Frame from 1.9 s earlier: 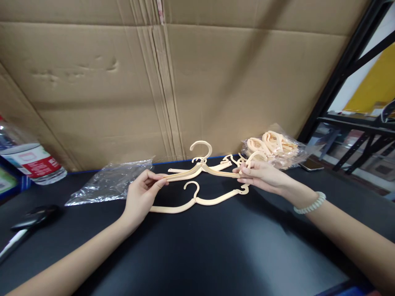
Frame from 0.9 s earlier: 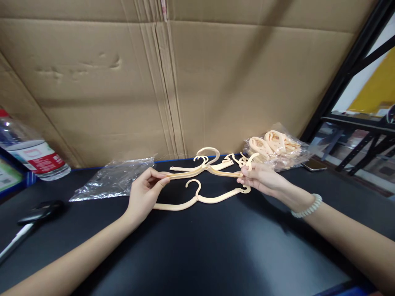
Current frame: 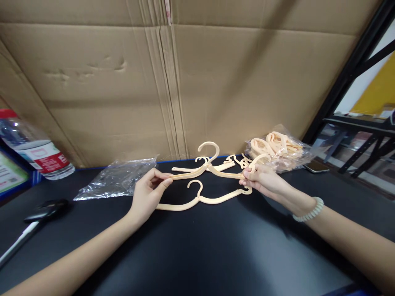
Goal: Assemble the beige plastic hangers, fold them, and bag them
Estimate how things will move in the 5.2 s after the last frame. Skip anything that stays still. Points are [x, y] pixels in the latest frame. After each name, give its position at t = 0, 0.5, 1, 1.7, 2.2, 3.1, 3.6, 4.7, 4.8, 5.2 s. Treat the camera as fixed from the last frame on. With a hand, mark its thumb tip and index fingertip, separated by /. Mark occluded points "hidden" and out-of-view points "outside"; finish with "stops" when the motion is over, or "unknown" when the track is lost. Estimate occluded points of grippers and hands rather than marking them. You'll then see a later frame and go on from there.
beige plastic hanger: [207, 167] [204, 166] [201, 178] [198, 198] [200, 198] [206, 190] stops
beige plastic hanger: [199, 198] [199, 198] [199, 198] [199, 198] [199, 198] [206, 194] stops
beige hanger end piece: [258, 159] [259, 158] [256, 165] [256, 177] [254, 187] hidden hidden hidden hidden hidden
left hand: [173, 179]/[166, 181] [179, 186]/[181, 179] [175, 202]/[174, 207] [172, 224]/[179, 216] [172, 226]/[179, 219] [183, 198]/[185, 203] [181, 197]/[186, 195] [174, 185]/[177, 186] stops
right hand: [238, 175]/[247, 175] [240, 169]/[245, 170] [253, 158]/[254, 160] [254, 166]/[260, 172] [252, 172]/[261, 179] [239, 194]/[238, 191] [241, 185]/[235, 180] [243, 171]/[236, 167] [240, 171]/[233, 167] [232, 172]/[229, 171]

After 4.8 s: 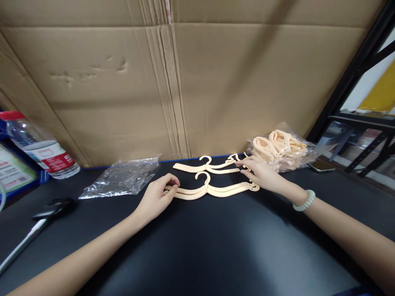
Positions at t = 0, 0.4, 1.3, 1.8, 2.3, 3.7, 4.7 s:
beige plastic hanger: [207, 168] [208, 167] [207, 154] [203, 160] [197, 155] [200, 164] [200, 164]
left hand: [176, 185]/[178, 186] [175, 186]/[178, 187] [173, 179]/[173, 166] [177, 184]/[180, 180] [175, 183]/[177, 180] stops
right hand: [242, 169]/[234, 165] [234, 170]/[230, 169] [241, 163]/[239, 164] [246, 160]/[244, 160] [250, 164]/[246, 166] [252, 153]/[251, 158] [246, 164]/[247, 163]

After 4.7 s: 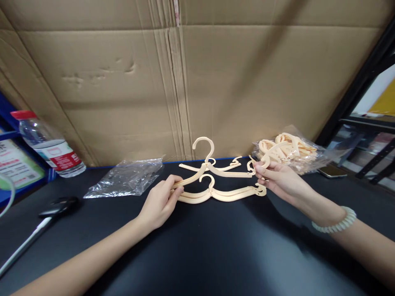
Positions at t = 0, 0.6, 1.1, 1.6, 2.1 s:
beige hanger end piece: [267, 157] [258, 164] [260, 162] [263, 159] [269, 159]
right hand: [254, 167]/[255, 167] [250, 173]/[256, 176] [249, 175]/[256, 178] [248, 171]/[254, 172] [257, 161]/[254, 164]

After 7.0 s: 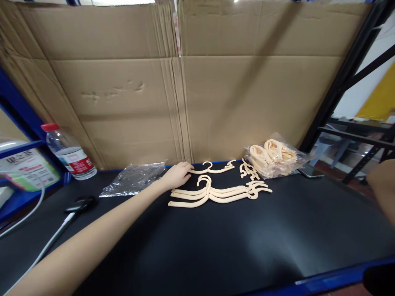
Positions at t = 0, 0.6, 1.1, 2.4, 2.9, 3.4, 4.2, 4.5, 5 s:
beige plastic hanger: [208, 170] [208, 170] [208, 170] [204, 179] [202, 178] [202, 178] [204, 182] [202, 174] [200, 174]
beige hanger end piece: hidden hidden hidden [239, 165] [254, 168] [248, 171] [247, 170] [252, 167] [258, 169]
left hand: [189, 175]/[193, 172] [192, 171]/[195, 173] [194, 172]/[195, 173] [187, 191]/[191, 187] [185, 190]/[190, 187] [185, 190]/[189, 187] [185, 191]/[191, 190] [185, 192]/[191, 187] [184, 192]/[186, 192]

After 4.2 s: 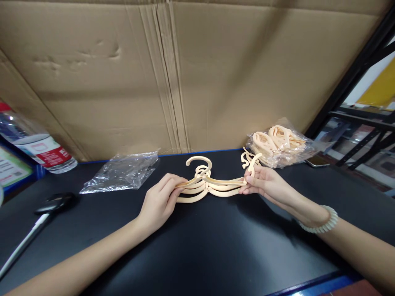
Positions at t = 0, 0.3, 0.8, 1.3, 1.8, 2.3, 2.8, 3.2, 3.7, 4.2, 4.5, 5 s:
beige plastic hanger: [207, 187] [207, 187] [207, 187] [207, 187] [206, 190] [207, 180] [207, 182] [207, 182] [206, 178] [208, 169] stops
beige plastic hanger: [207, 191] [207, 191] [207, 191] [207, 191] [205, 198] [206, 186] [206, 188] [206, 188] [206, 183] [207, 173] stops
beige plastic hanger: [207, 183] [207, 183] [207, 183] [207, 183] [207, 184] [207, 175] [208, 178] [208, 178] [207, 175] [208, 165] stops
beige plastic hanger: [203, 177] [200, 168] [198, 168] [207, 183] [207, 179] [208, 171] [209, 174] [209, 174] [208, 171] [208, 162] stops
beige hanger end piece: [254, 161] [260, 158] [267, 160] [261, 174] [259, 173] [258, 167] hidden hidden hidden hidden hidden hidden
pile of beige hanger end pieces: [247, 158] [247, 158] [247, 158] [247, 158] [247, 158] [247, 158] [239, 155] [227, 154] stops
left hand: [180, 187]/[187, 185] [181, 187]/[187, 181] [179, 188]/[181, 187] [184, 208]/[187, 210] [199, 221]/[201, 193] [199, 202]/[200, 180] [199, 208]/[205, 186] [199, 208]/[206, 188] [206, 214]/[203, 184] [201, 196]/[201, 177] [185, 194]/[189, 186] [192, 205]/[200, 202]
right hand: [243, 178]/[247, 178] [243, 174]/[245, 173] [262, 161]/[260, 161] [264, 182]/[268, 184] [229, 205]/[226, 179] [229, 185]/[227, 167] [230, 159]/[234, 158] [232, 152]/[223, 153] [230, 192]/[228, 170] [230, 177]/[226, 163] [241, 170]/[241, 170] [250, 160]/[244, 160]

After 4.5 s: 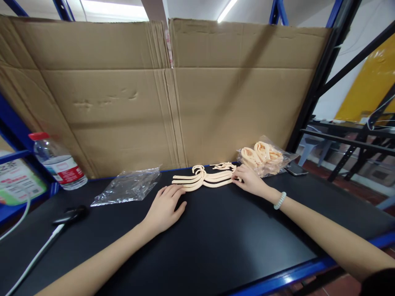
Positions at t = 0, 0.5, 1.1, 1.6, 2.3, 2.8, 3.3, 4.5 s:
beige plastic hanger: [203, 183] [203, 183] [203, 183] [203, 183] [203, 183] [203, 183] [202, 185] [211, 181]
beige hanger end piece: hidden hidden hidden hidden hidden [230, 161] [200, 177] [159, 187]
left hand: [184, 202]/[188, 195] [190, 210]/[197, 208] [189, 210]/[198, 209] [190, 210]/[197, 209] [190, 211]/[197, 210] [190, 211]/[198, 210] [196, 206]/[194, 191] [181, 191]/[178, 191]
right hand: [233, 180]/[232, 180] [239, 171]/[235, 171] [240, 170]/[235, 168] [241, 170]/[239, 173] [226, 163]/[229, 164] [227, 164]/[231, 163] [202, 183]/[197, 182] [221, 187]/[222, 188]

